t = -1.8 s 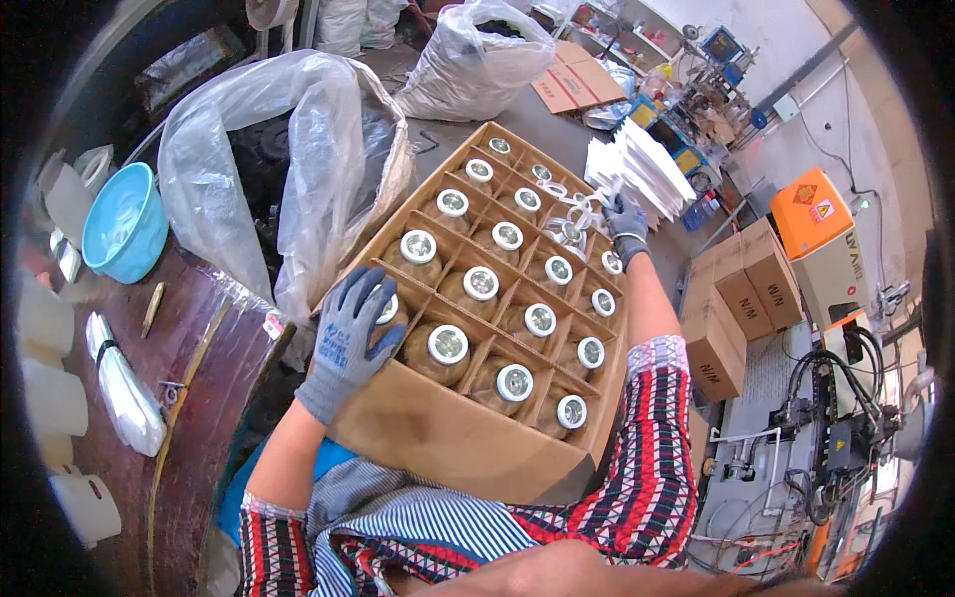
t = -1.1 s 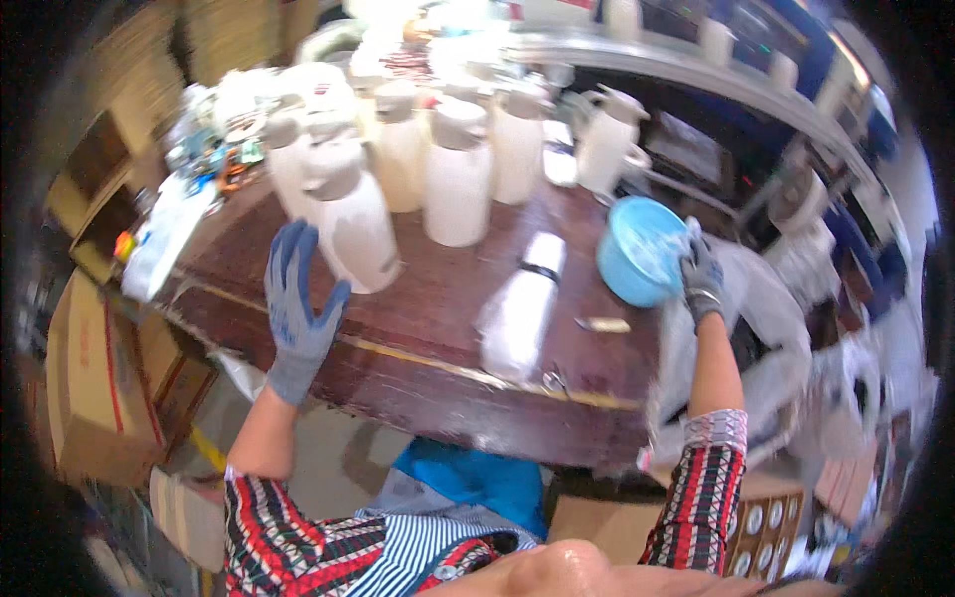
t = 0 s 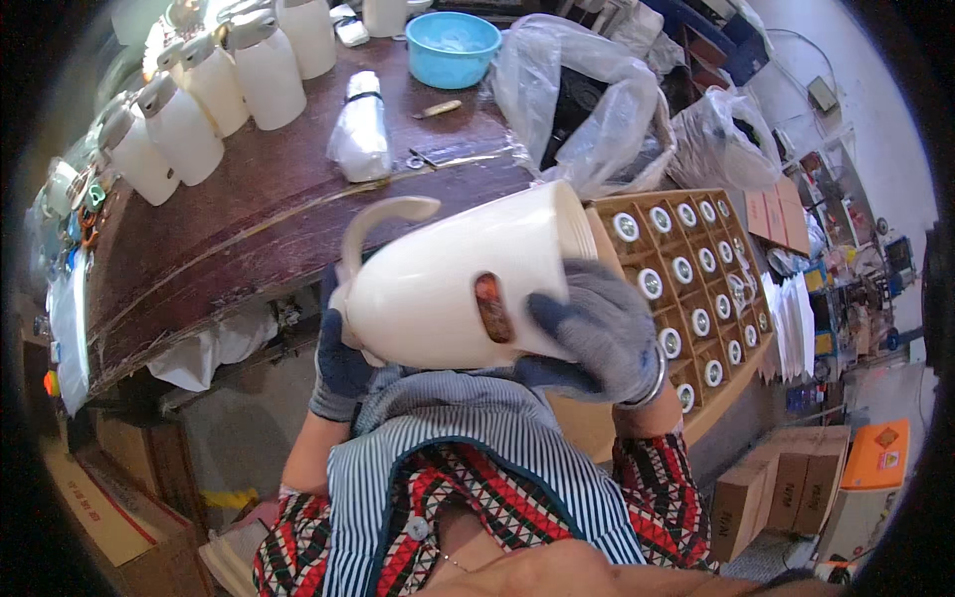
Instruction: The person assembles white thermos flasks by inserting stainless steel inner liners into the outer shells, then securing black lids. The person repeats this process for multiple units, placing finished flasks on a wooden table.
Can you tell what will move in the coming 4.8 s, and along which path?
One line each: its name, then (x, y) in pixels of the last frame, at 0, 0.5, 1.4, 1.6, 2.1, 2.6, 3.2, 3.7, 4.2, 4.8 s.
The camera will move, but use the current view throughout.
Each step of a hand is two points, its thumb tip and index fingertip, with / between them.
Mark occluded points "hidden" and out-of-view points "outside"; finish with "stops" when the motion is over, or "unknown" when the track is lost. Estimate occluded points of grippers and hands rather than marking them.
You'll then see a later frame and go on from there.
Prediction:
white thermos shell with handle: (455, 287) (441, 288) (410, 295) (420, 281) (420, 281) (420, 281) (434, 285) (431, 292) (423, 286) (422, 279)
shiny silver inner liner: (624, 228) (624, 228) (667, 149) (563, 69) (363, 85) (388, 69) (400, 195) (410, 214) (407, 221) (412, 231)
left hand: (336, 316)/(348, 278) (411, 310)/(402, 292) (414, 250)/(409, 221) (417, 158)/(427, 140) (344, 105)/(367, 87) (417, 136)/(350, 84) (363, 217)/(373, 190) (380, 240)/(383, 209) (368, 245)/(374, 215) (374, 247)/(376, 217)
right hand: (510, 387)/(516, 278) (593, 191)/(601, 173) (714, 159)/(705, 112) (639, 116)/(661, 71) (469, 73)/(480, 26) (403, 59)/(394, 2) (426, 213)/(398, 169) (441, 233)/(397, 192) (426, 242)/(388, 198) (437, 240)/(398, 216)

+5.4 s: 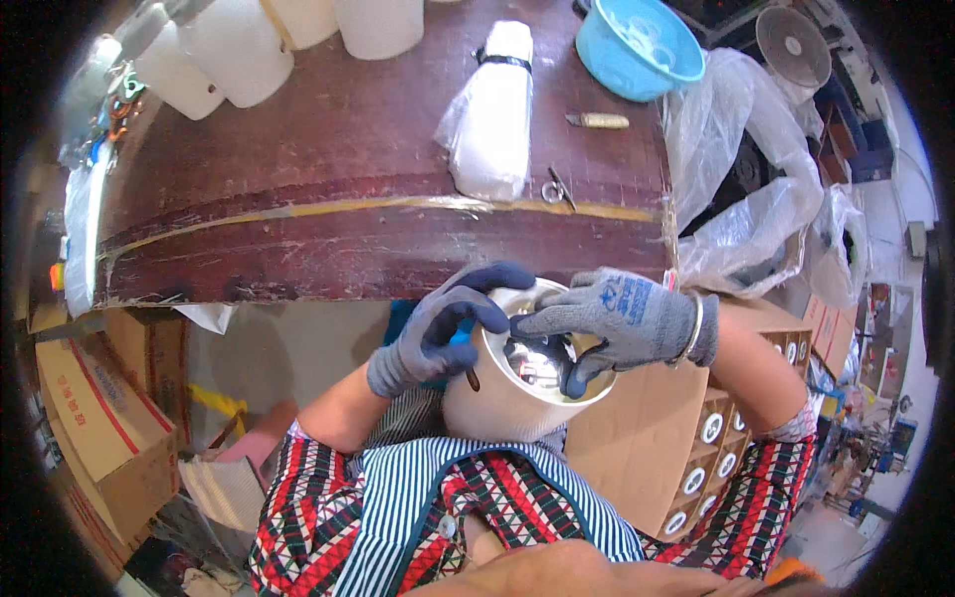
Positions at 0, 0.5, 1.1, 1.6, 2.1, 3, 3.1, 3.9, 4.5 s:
white thermos shell with handle: (515, 373) (526, 344) (510, 340) (511, 363) (509, 353) (516, 342) (516, 342) (516, 342) (506, 356)
shiny silver inner liner: (539, 355) (561, 319) (546, 315) (532, 342) (526, 334) (530, 314) (530, 314) (530, 314) hidden
banded bundle of white plastic bags: (492, 113) (474, 113) (133, 185) (103, 219) stops
round black thermos base lid: hidden hidden hidden hidden hidden (606, 156) (593, 157) (569, 133) (550, 282)
left hand: (482, 366)/(503, 326) (476, 141)/(478, 96) (146, 208)/(122, 193) (493, 350)/(519, 324) (495, 366)/(508, 324) (602, 177)/(621, 116) (588, 161)/(607, 115) (570, 176)/(572, 113) (528, 322)/(568, 255)
right hand: (575, 378)/(517, 326) (573, 350)/(528, 313) (558, 351)/(510, 320) (555, 362)/(516, 321) (588, 283)/(574, 247) (658, 172)/(673, 125) (655, 168)/(674, 115) (568, 191)/(611, 103) (574, 315)/(560, 222)

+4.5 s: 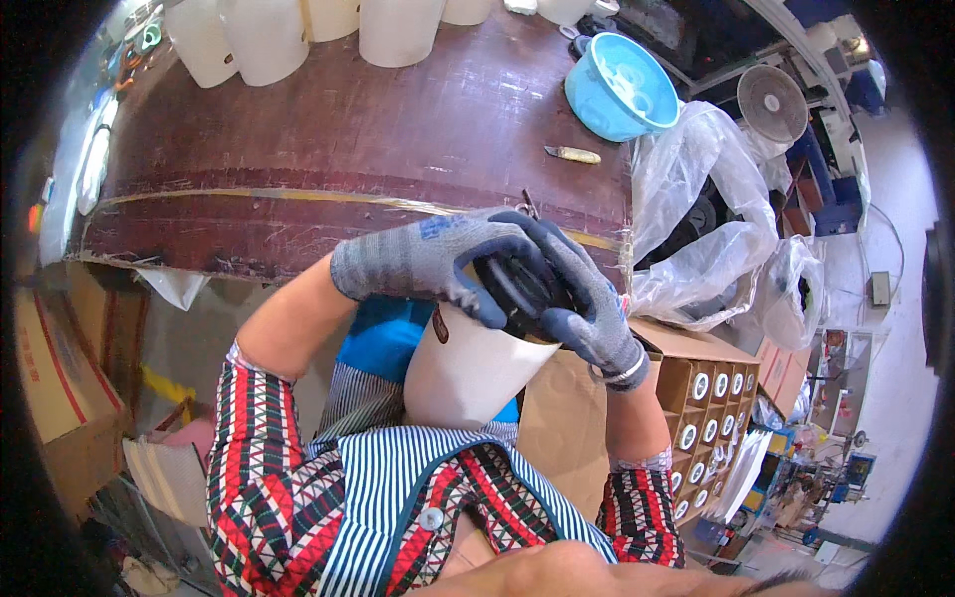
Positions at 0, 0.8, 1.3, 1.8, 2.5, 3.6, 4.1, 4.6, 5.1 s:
white thermos shell with handle: (470, 358) (471, 368) (467, 370) (472, 375) (475, 364) (470, 355) (516, 444) (487, 441) (436, 370)
round black thermos base lid: (522, 287) (517, 310) (511, 313) (517, 316) (517, 304) (507, 296) (614, 481) (598, 522) (549, 409)
left hand: (500, 320)/(540, 264) (490, 322)/(511, 293) (483, 336)/(512, 311) (489, 357)/(514, 326) (484, 320)/(510, 283) (438, 300)/(450, 271) (460, 400)/(456, 348) (383, 362)/(407, 343) (330, 328)/(356, 318)
right hand: (542, 317)/(535, 237) (557, 363)/(518, 301) (558, 366)/(523, 329) (573, 361)/(532, 327) (578, 363)/(544, 322) (514, 377)/(477, 277) (608, 496)/(626, 447) (552, 562)/(591, 493) (567, 482)/(577, 400)

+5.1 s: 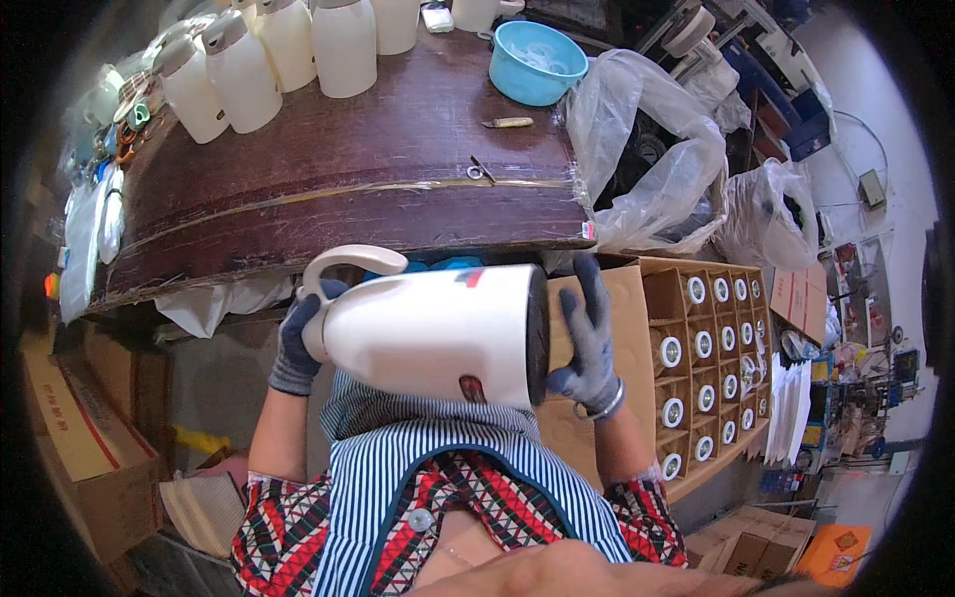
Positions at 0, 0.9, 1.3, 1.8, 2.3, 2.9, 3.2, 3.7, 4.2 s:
white thermos shell with handle: (428, 334) (414, 311) (373, 331) (377, 334) (380, 347) (366, 322) (396, 318) (421, 324) (381, 325)
round black thermos base lid: (537, 336) (510, 293) (438, 300) (454, 311) (453, 336) (416, 269) (503, 294) (527, 297) (446, 284)
small metal T-shaped key tool: (479, 170) (479, 170) (487, 175) (468, 271) (464, 274) (449, 170) stops
left hand: (316, 292)/(340, 284) (302, 313)/(307, 296) (286, 329)/(297, 326) (285, 314)/(288, 303) (291, 311)/(299, 300) (290, 315)/(292, 304) (278, 312)/(275, 300) (302, 309)/(306, 293) (286, 329)/(292, 321)
right hand: (558, 381)/(545, 295) (500, 266)/(495, 240) (486, 183)/(497, 175) (452, 279)/(461, 285) (474, 313)/(460, 308) (415, 301)/(408, 244) (483, 264)/(467, 250) (531, 279)/(501, 231) (460, 207)/(449, 174)

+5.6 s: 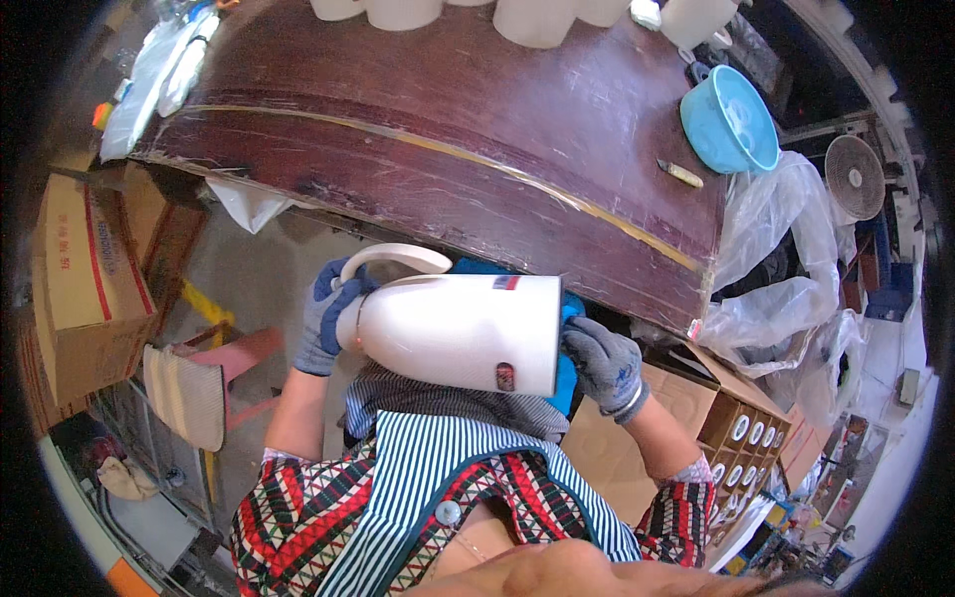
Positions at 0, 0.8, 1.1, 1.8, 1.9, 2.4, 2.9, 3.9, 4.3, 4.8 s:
white thermos shell with handle: (455, 331) (220, 37) (217, 49) stops
small metal T-shaped key tool: (569, 339) hidden hidden (673, 239) stops
white thermos shell with handle: (403, 12) (403, 12) outside (466, 283) (453, 272) (453, 272) (453, 272) (446, 353) (458, 367) (465, 378)
shiny silver inner liner: hidden hidden hidden (682, 462) (674, 450) (792, 505) (665, 374) (562, 380) hidden hidden
left hand: (351, 278)/(354, 263) outside outside (387, 265)/(402, 240) (367, 244)/(365, 210) (734, 517)/(821, 422) (599, 350)/(615, 245) (389, 284)/(396, 258) (390, 294)/(397, 268) (400, 303)/(407, 272)
right hand: (570, 355)/(561, 332) (670, 270)/(680, 247) (611, 261)/(627, 228) (674, 467)/(705, 450) (663, 461)/(690, 436) (797, 519)/(872, 465) (682, 453)/(673, 389) (550, 416)/(575, 343) (522, 417)/(540, 358) (526, 431)/(536, 384)

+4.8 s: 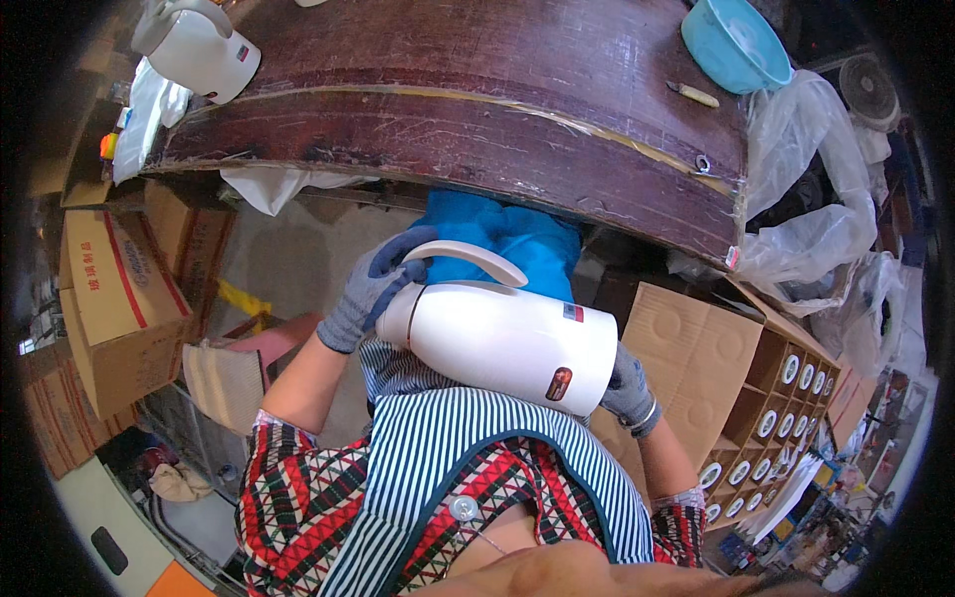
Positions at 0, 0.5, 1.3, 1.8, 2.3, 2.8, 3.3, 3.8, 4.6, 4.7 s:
white thermos shell with handle: (504, 340) (508, 342) (516, 342) (509, 324) (528, 327) (558, 320) (527, 279) (574, 275) (597, 266) (597, 266)
shiny silver inner liner: hidden hidden hidden hidden (554, 378) (626, 321) (556, 248) (615, 248) hidden hidden
round black thermos base lid: hidden hidden hidden hidden hidden hidden hidden (813, 185) (620, 90) (625, 93)
left hand: (423, 264)/(429, 233) (437, 261)/(448, 225) (449, 258)/(465, 224) (440, 242)/(464, 231) (475, 245)/(509, 244) (509, 271)/(513, 244) (468, 267)/(465, 249) (483, 250)/(479, 211) (611, 130)/(583, 52) (615, 130)/(588, 54)
right hand: (572, 391)/(579, 340) (566, 400)/(575, 359) (568, 402)/(580, 367) (548, 406)/(563, 339) (558, 436)/(582, 322) (627, 371)/(629, 257) (775, 190)/(770, 190) (796, 203)/(812, 197) (628, 128)/(642, 61) (631, 128)/(646, 64)

